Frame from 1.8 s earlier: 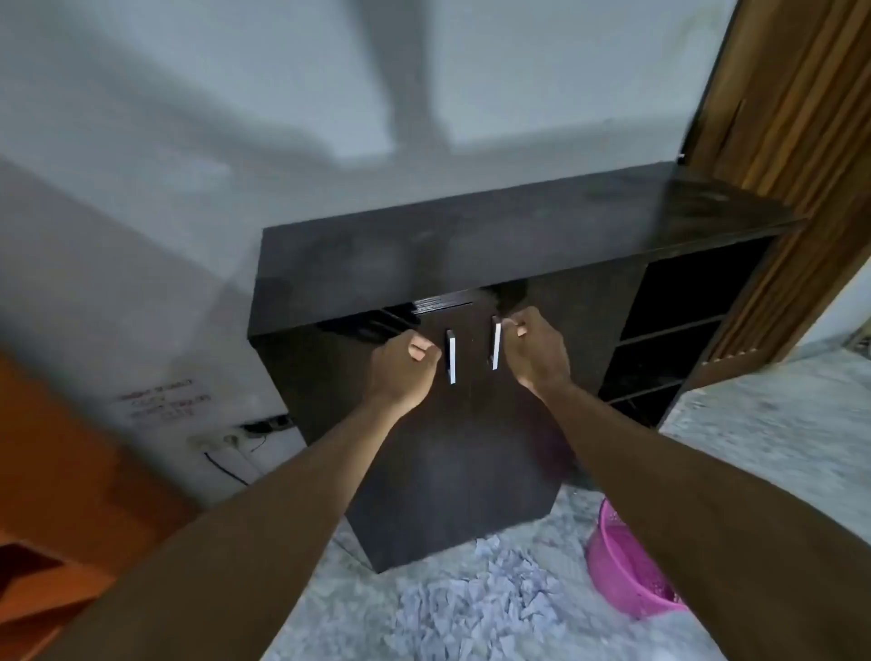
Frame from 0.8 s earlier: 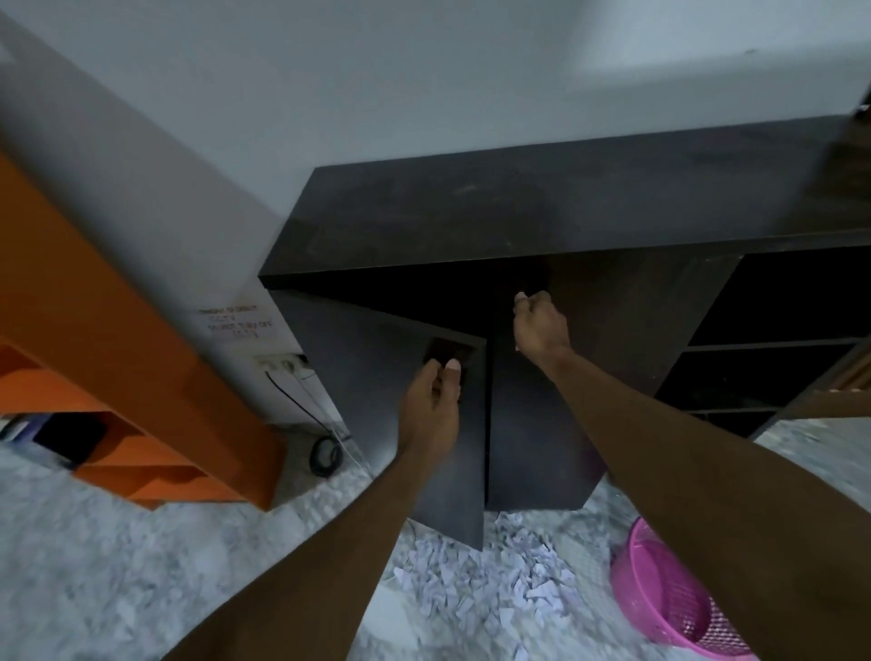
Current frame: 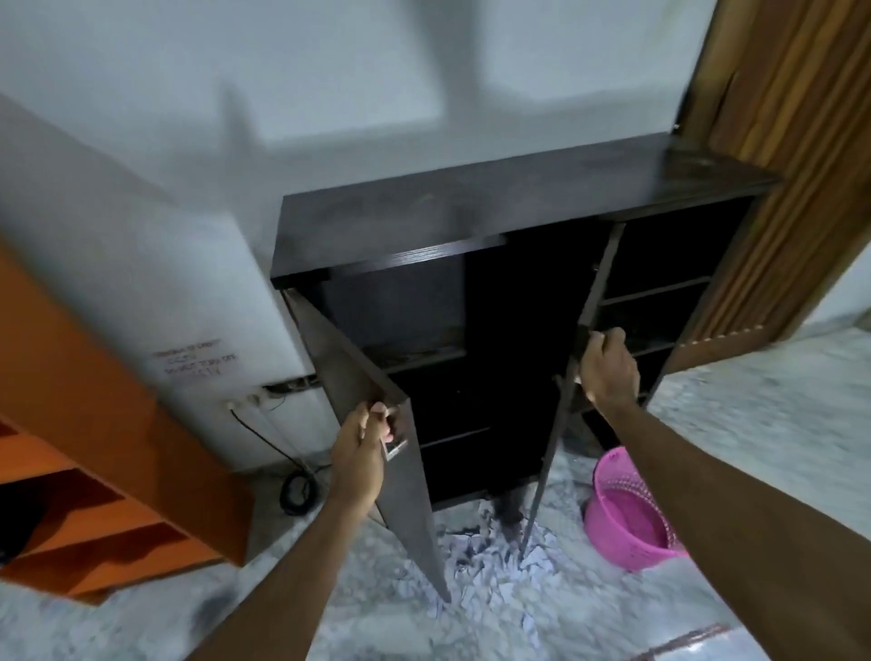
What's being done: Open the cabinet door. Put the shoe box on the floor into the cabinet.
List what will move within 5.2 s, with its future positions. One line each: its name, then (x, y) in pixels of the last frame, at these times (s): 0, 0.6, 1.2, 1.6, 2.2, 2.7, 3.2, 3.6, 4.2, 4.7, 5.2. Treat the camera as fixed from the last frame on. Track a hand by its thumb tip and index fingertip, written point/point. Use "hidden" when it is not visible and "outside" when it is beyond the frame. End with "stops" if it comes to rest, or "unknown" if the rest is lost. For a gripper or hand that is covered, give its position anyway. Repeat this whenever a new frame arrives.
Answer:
dark cabinet door (left-hinged): (378, 436) (389, 559) stops
dark cabinet door (right-hinged): (572, 382) (681, 444) stops
black Foamies shoe box: hidden outside outside outside outside outside outside (518, 567) (447, 498) (435, 497) (441, 518)
left hand: (381, 407)/(394, 422) (240, 516)/(257, 525) (483, 605)/(488, 592) (589, 621)/(596, 619) outside outside (549, 627)/(559, 614) (485, 536)/(484, 532) (419, 491)/(407, 486) (411, 493)/(399, 485) (450, 505)/(448, 495)
right hand: (599, 340)/(598, 353) (741, 402)/(743, 408) (798, 614)/(780, 601) outside outside outside outside (558, 602)/(573, 582) (487, 497)/(492, 484) (465, 481)/(474, 475) (488, 495)/(492, 491)

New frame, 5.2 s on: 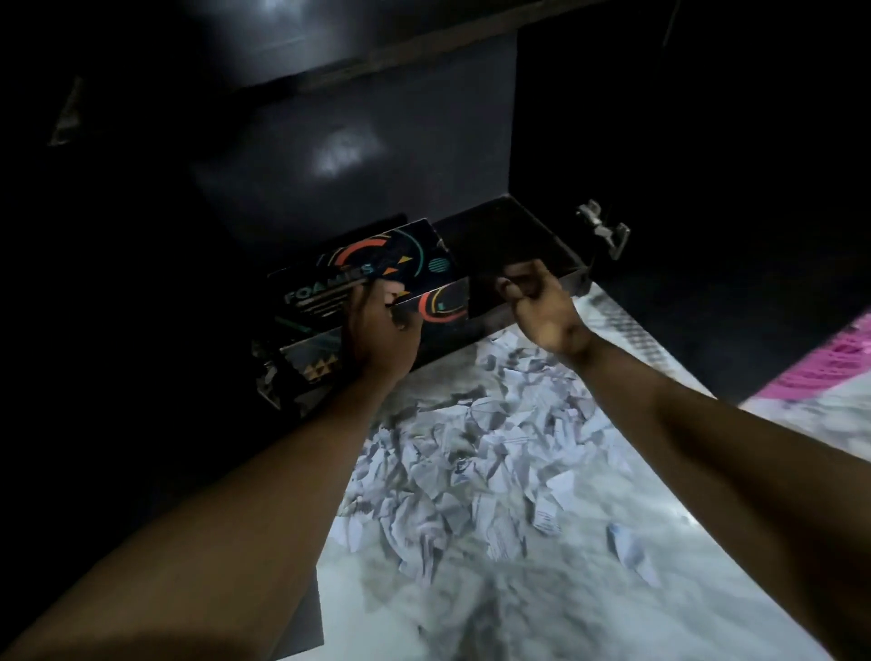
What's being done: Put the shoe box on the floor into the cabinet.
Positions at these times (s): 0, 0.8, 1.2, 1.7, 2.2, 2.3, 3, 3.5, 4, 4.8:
black Foamies shoe box: (367, 293) hidden hidden (357, 314) stops
tan shoe box with diamond logo: hidden hidden hidden outside (748, 375) (647, 307) (348, 236) (348, 255) (373, 271) (373, 271)
left hand: (409, 314)/(402, 301) outside outside outside (584, 333)/(567, 314) (520, 291)/(500, 280) (284, 270)/(242, 275) (351, 250)/(325, 240) (795, 505)/(811, 489) outside
right hand: (498, 284)/(506, 279) outside unknown

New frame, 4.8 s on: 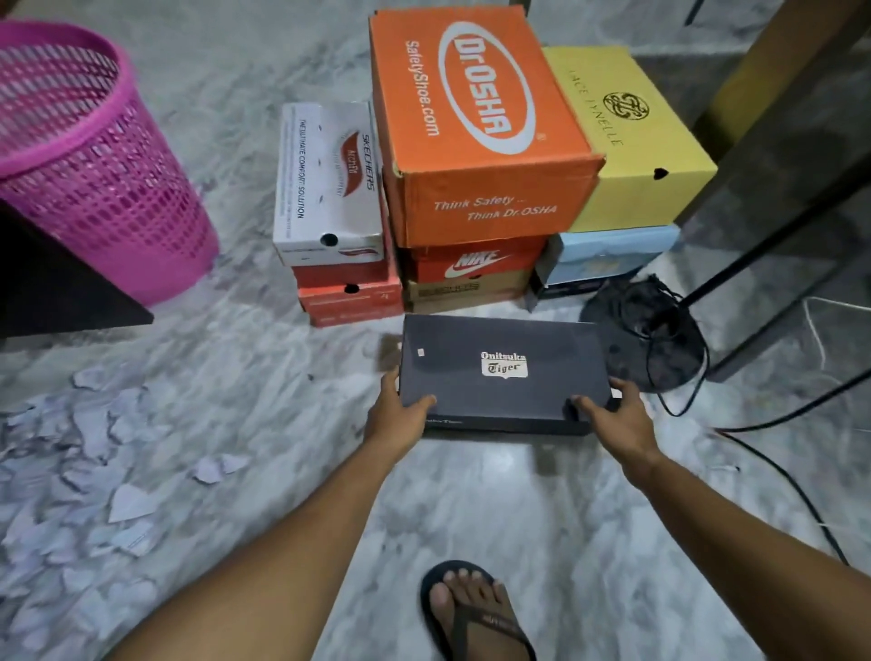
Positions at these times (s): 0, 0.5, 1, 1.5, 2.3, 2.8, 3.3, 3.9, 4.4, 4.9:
dark Onitsuka Tiger shoe box: (504, 372) (176, 402) outside hidden outside stops
white Skechers shoe box: (329, 184) (329, 184) (329, 184) (329, 184) (329, 184) (329, 184) (331, 186) (273, 318) (86, 444) outside
left hand: (431, 395)/(401, 366) (108, 419)/(106, 395) outside unknown
right hand: (571, 400)/(600, 386) (362, 388)/(388, 357) outside outside outside (267, 277)/(269, 265) (325, 224)/(363, 220) (272, 268)/(316, 266) outside/(21, 358) outside

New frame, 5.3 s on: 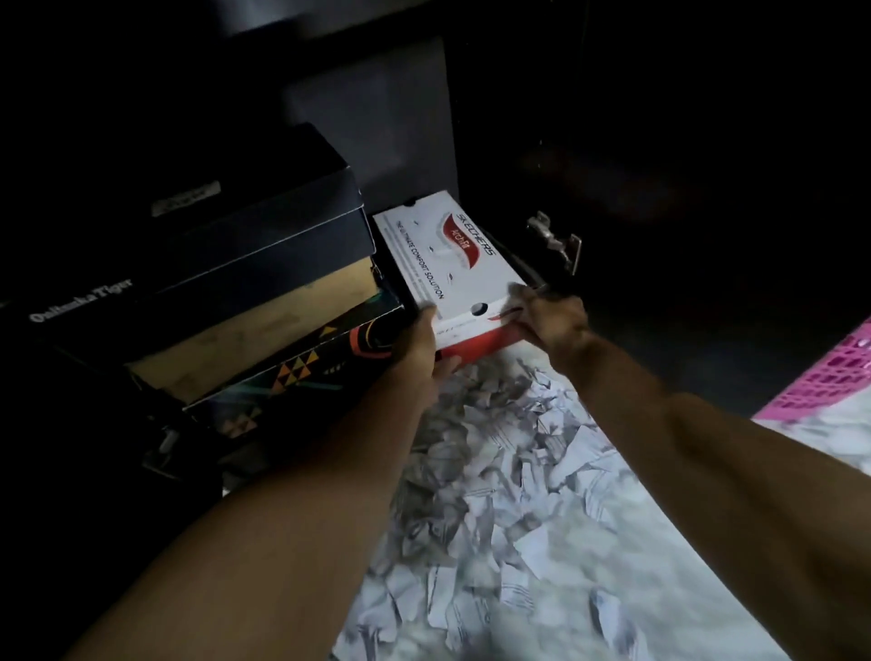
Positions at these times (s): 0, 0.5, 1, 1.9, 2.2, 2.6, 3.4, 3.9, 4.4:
white Skechers shoe box: (452, 270) (466, 282) stops
red-orange GoWalk 4 shoe box: outside outside outside outside outside (690, 626) (472, 227) (414, 180) (412, 187)
left hand: (437, 300)/(442, 328) (518, 376)/(527, 383) outside outside (857, 645)/(830, 593) (640, 531)/(627, 518) (414, 225)/(429, 258) (412, 232)/(403, 252) (567, 321)/(584, 327)
right hand: (504, 301)/(511, 314) (582, 414)/(569, 413) outside outside outside outside (542, 273)/(545, 286) (491, 235)/(488, 230) (679, 331)/(655, 331)

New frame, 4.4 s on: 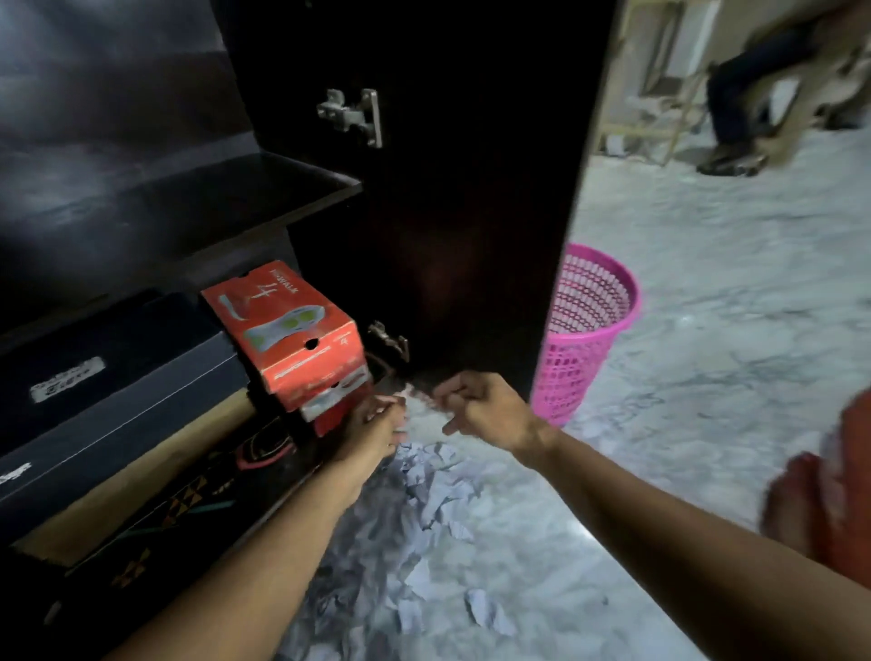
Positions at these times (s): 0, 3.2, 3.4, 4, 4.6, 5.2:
left hand: (397, 408)/(406, 409) outside outside (30, 278)/(20, 264) (667, 476)/(653, 472) outside
right hand: (449, 403)/(438, 405) (139, 157)/(181, 161) (97, 166)/(152, 174) (230, 253)/(234, 241) (822, 523)/(811, 511) outside

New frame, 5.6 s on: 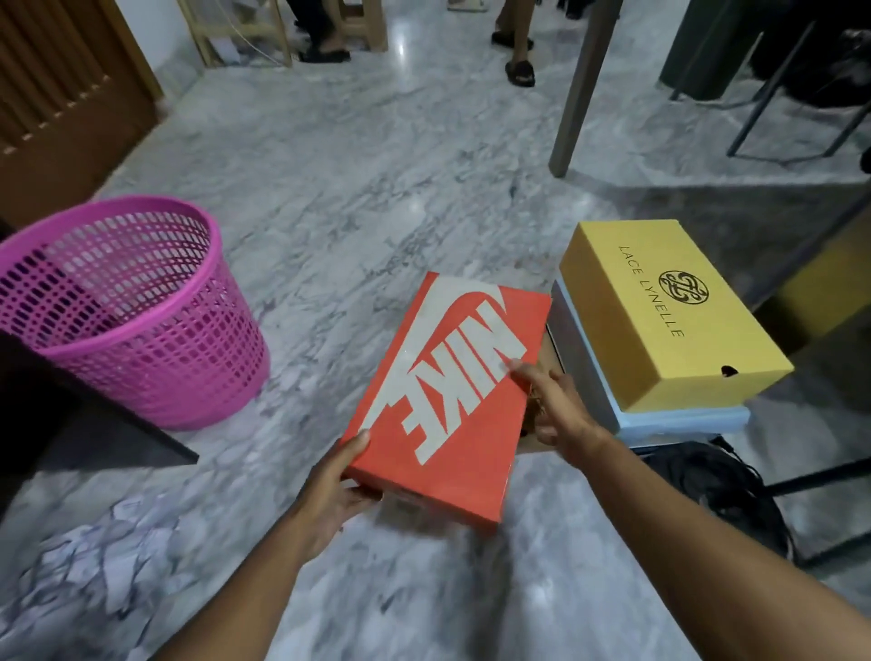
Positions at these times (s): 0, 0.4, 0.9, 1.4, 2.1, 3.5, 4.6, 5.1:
red Nike shoe box: (452, 393) (283, 496) hidden hidden hidden hidden hidden hidden
brown and red Skechers Performance shoe box: (540, 409) (540, 409) (540, 409) (540, 409) (540, 409) (540, 409) (451, 460) outside
left hand: (371, 438)/(374, 437) (165, 511)/(212, 485) unknown
right hand: (508, 363)/(528, 377) (386, 393)/(398, 372) outside unknown

